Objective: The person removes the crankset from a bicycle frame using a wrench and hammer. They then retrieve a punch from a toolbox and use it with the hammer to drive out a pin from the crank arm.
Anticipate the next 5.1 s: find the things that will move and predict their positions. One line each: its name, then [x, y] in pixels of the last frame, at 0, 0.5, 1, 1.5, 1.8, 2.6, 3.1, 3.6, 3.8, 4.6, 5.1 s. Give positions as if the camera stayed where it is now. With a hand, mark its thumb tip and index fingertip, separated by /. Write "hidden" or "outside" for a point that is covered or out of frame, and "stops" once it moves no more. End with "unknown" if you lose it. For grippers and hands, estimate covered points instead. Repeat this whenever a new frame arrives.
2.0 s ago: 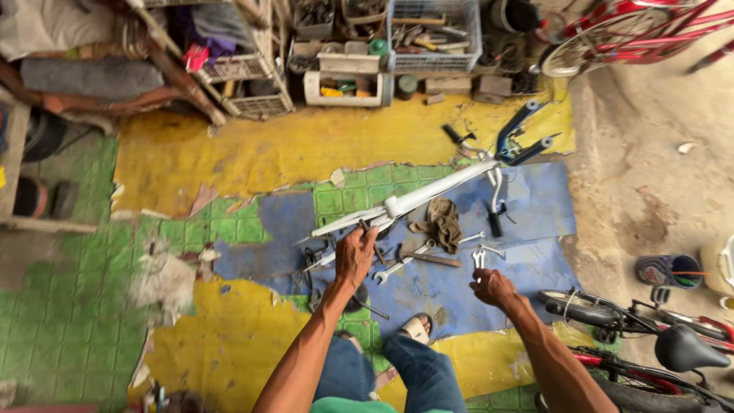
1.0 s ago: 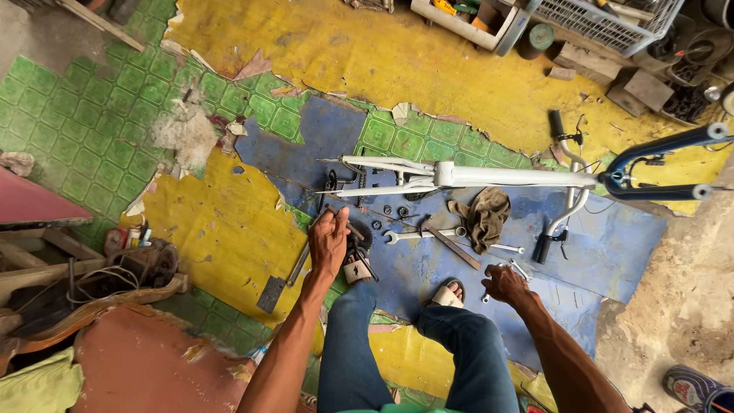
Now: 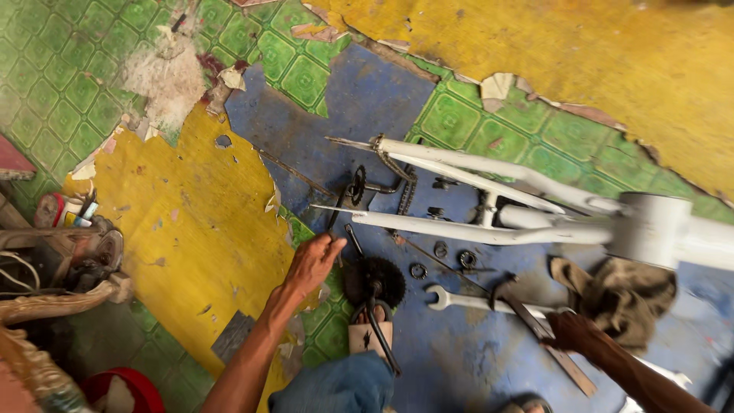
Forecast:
claw hammer: [541, 332] [543, 306] [469, 279] [448, 276] [444, 271] [440, 269] [446, 266] [443, 271] [451, 260] [436, 252] [439, 247]
thin metal punch: hidden [345, 229] [370, 245] [382, 252] [379, 249] [376, 245] [385, 249] stops
left hand: [349, 235]/[336, 248] [357, 229]/[352, 237] [381, 248]/[375, 252] [395, 255]/[385, 261] [395, 254]/[385, 256] [389, 250]/[377, 252] [397, 256]/[383, 255] [397, 257]/[382, 257] stops
right hand: [522, 345]/[541, 320] [552, 329]/[555, 313] [467, 287]/[468, 292] [445, 279]/[448, 289] [437, 277]/[439, 279] [434, 276]/[434, 269] [439, 269]/[440, 272] [438, 274]/[444, 281] [445, 266]/[453, 276] [444, 267]/[443, 241] [445, 266]/[445, 238]

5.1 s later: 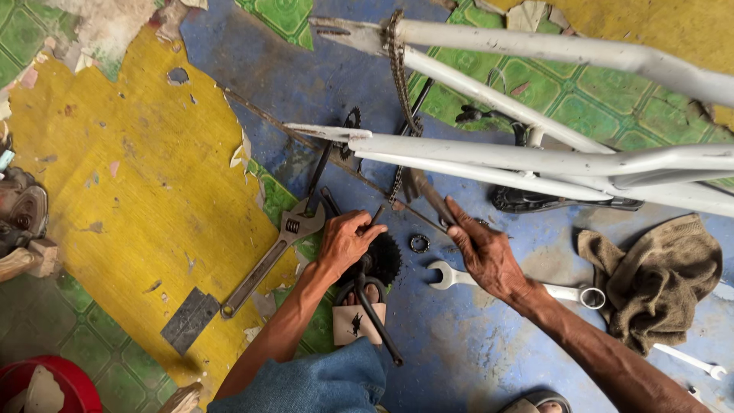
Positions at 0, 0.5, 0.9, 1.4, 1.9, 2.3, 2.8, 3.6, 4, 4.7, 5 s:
claw hammer: [445, 215] [432, 220] [441, 226] [457, 235] [476, 232] [465, 248] [450, 247] [449, 246] [457, 233] [431, 237] [425, 227]
thin metal punch: [375, 217] [369, 221] [377, 213] [401, 220] [402, 233] [398, 232] [393, 237] [392, 233] [395, 227] [343, 222] [348, 222]
left hand: [389, 224]/[368, 225] [385, 225]/[367, 233] [390, 211]/[391, 223] [415, 220]/[420, 237] [421, 236]/[413, 250] [417, 236]/[410, 250] [414, 232]/[412, 246] [414, 230]/[407, 245] [414, 229]/[405, 244] [354, 200]/[359, 216] [360, 206]/[364, 223]
right hand: [452, 236]/[451, 204] [437, 239]/[434, 205] [446, 247]/[445, 214] [460, 252]/[461, 220] [474, 244]/[475, 211] [464, 258]/[463, 230] [456, 258]/[454, 225] [456, 257]/[455, 224] [459, 254]/[459, 223] [432, 256]/[427, 223] [430, 247]/[425, 215]

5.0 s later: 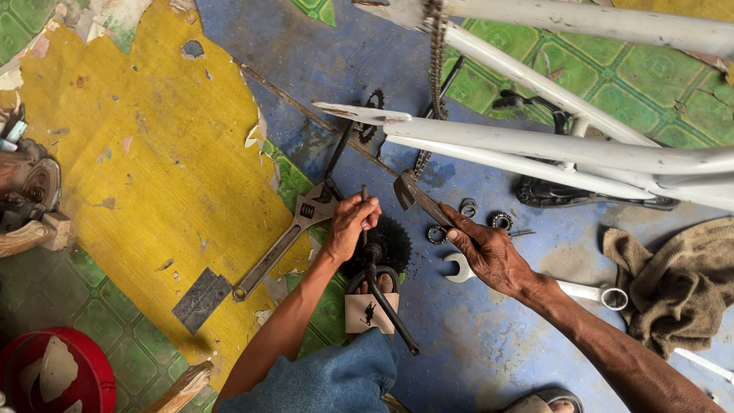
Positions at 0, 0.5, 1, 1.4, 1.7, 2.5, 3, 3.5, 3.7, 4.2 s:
claw hammer: [444, 218] [442, 180] [441, 184] [440, 171] [424, 164] [406, 182] [392, 203] [388, 179] [407, 160] [391, 200]
thin metal punch: [365, 210] [371, 205] [370, 207] [366, 208] [363, 209] [352, 220] [355, 218] [357, 211] [355, 213] [354, 225]
left hand: [378, 193]/[381, 211] [386, 195]/[390, 210] [385, 196]/[385, 213] [381, 195]/[382, 212] [379, 195]/[381, 209] [365, 199]/[368, 216] [374, 193]/[368, 215] [370, 195]/[367, 214] [368, 196]/[365, 215] [364, 196]/[360, 216]
right hand: [449, 239]/[445, 205] [444, 202]/[441, 170] [434, 209]/[429, 173] [430, 202]/[428, 170] [433, 190]/[427, 154] [413, 204]/[404, 170] [412, 210]/[400, 179] [406, 201]/[395, 166] [405, 195]/[396, 165] [403, 208]/[394, 179]

